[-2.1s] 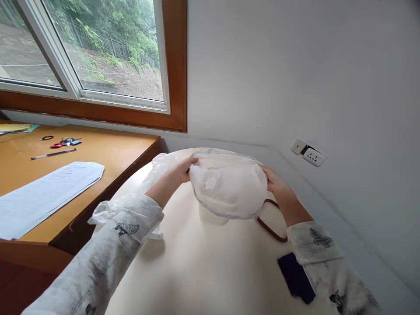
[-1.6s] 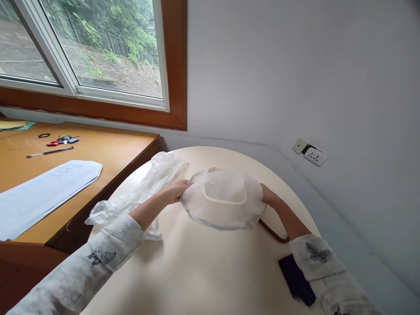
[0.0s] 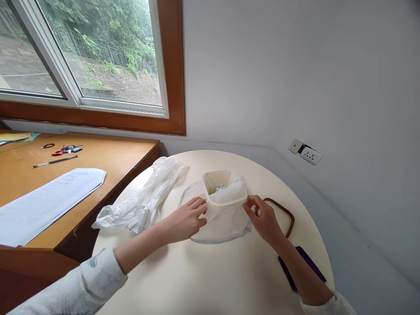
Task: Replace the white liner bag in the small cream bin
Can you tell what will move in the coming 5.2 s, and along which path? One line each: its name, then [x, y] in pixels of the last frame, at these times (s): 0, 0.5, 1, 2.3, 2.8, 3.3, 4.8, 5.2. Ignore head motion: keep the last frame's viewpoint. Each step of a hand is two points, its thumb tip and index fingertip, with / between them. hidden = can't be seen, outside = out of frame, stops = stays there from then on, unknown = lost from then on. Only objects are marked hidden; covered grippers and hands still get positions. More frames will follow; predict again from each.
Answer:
white liner bag: [222, 214] [219, 216] [217, 217] stops
left hand: [199, 225]/[199, 228] [196, 221]/[200, 223] [191, 230]/[195, 231] [220, 223]/[197, 182] unknown
right hand: [245, 205]/[245, 204] [235, 232]/[237, 238] [229, 234]/[228, 239] [215, 220]/[219, 196] [226, 225]/[232, 196] [237, 210]/[245, 221] [238, 219]/[234, 208] [228, 227]/[225, 215]

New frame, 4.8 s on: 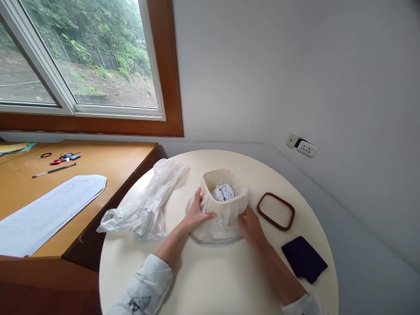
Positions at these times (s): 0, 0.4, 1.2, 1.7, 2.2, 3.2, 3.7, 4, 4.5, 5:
brown bin rim ring: [276, 212] [276, 212] [276, 211] [280, 181] [223, 165] [217, 182] stops
left hand: [216, 214]/[200, 184] [207, 208]/[191, 179] [216, 209]/[209, 184] [187, 173]/[184, 163] [198, 164]/[197, 151] [207, 188]/[208, 172] [207, 191]/[208, 173] [206, 191]/[208, 171] [205, 194]/[205, 164] [206, 195]/[201, 162]
right hand: [241, 214]/[236, 204] [232, 223]/[228, 211] [279, 227]/[275, 224] [283, 195]/[281, 195] [241, 183]/[234, 183] [234, 197]/[227, 202] [232, 197]/[228, 200] [233, 186]/[230, 172] [233, 191]/[232, 170] [231, 192]/[231, 171]

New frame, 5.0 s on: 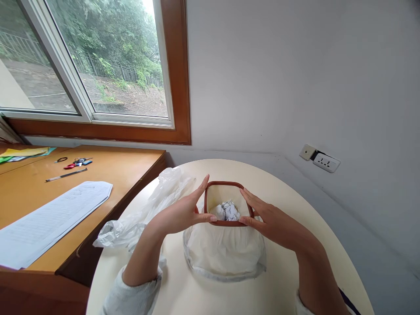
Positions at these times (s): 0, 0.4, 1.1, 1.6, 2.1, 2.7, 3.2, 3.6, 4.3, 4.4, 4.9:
brown bin rim ring: [228, 204] [228, 203] [229, 199] [236, 180] [232, 197] [230, 202] [228, 202] stops
left hand: [212, 217]/[208, 177] [217, 215]/[222, 194] [215, 220]/[218, 186] [191, 204]/[211, 198] [203, 199]/[208, 197] [212, 214]/[217, 194] [215, 222]/[219, 205] [215, 221]/[211, 216] [214, 221]/[210, 216] stops
right hand: [243, 216]/[242, 189] [240, 214]/[238, 192] [246, 216]/[239, 220] [253, 202]/[246, 199] [250, 214]/[243, 217] [246, 219]/[240, 226] [245, 213]/[238, 219] [244, 206]/[238, 193] [243, 209]/[239, 193] [243, 210]/[239, 193] [241, 213]/[237, 196]

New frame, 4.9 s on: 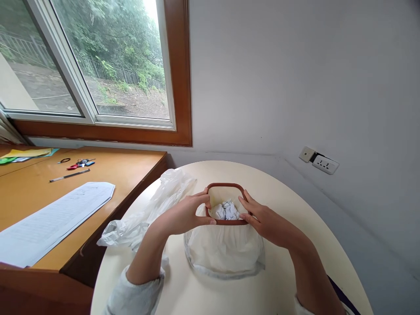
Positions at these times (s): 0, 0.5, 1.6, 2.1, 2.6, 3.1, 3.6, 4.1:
white liner bag: [224, 244] [226, 253] [212, 207] [210, 203] [213, 202] stops
small cream bin: [226, 223] [227, 227] [213, 191] [212, 189] stops
brown bin rim ring: [227, 204] [228, 203] [212, 175] [211, 174] stops
purple cloth: [343, 297] [343, 297] [323, 302] [258, 296] [187, 244] stops
left hand: [215, 220]/[209, 215] [227, 228]/[224, 216] [209, 191]/[209, 189] [208, 187]/[212, 181] [183, 227]/[188, 227] [192, 263]/[199, 252] outside/[231, 280] unknown
right hand: [242, 212]/[238, 196] [254, 217]/[250, 193] [326, 304]/[314, 278] outside/[250, 280] [173, 262]/[185, 234] [244, 269]/[245, 281] outside/[245, 273] outside/[245, 275]

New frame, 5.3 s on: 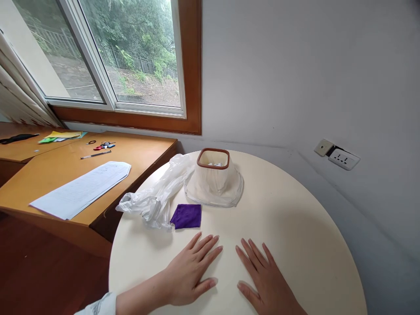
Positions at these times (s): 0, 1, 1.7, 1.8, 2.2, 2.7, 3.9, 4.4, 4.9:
left hand: [214, 284]/[224, 248] [216, 207]/[211, 176] [215, 156]/[211, 164] [218, 159]/[211, 168] [217, 168]/[211, 166] [212, 164]/[212, 165] [210, 169]/[210, 169] [211, 171]/[210, 165] [216, 165]/[210, 164]

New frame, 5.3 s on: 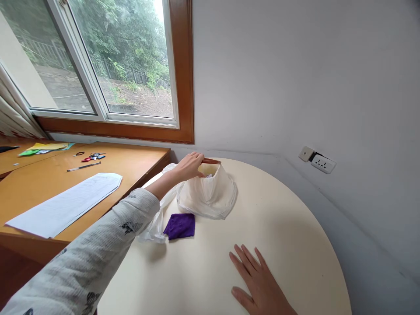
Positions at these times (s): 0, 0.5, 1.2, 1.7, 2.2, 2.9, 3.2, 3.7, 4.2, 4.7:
brown bin rim ring: [207, 161] [203, 140] [206, 171] [233, 208] [246, 226] [271, 193] [269, 194] [269, 197] [270, 200] [249, 223]
left hand: [205, 175]/[202, 166] [210, 168]/[199, 158] [177, 170]/[185, 191] [229, 220]/[217, 228] [248, 261]/[247, 255] [231, 248]/[240, 239] [231, 250]/[240, 240] [232, 251]/[239, 240] [231, 252]/[239, 240] [227, 238]/[231, 223]
right hand: [236, 289]/[230, 255] [236, 289]/[230, 255] [241, 274]/[236, 246] [265, 251]/[251, 247] [265, 243]/[258, 250] [280, 204]/[275, 211] [281, 204]/[275, 214] [283, 206]/[278, 208] [284, 207]/[277, 206] [264, 219]/[260, 225]

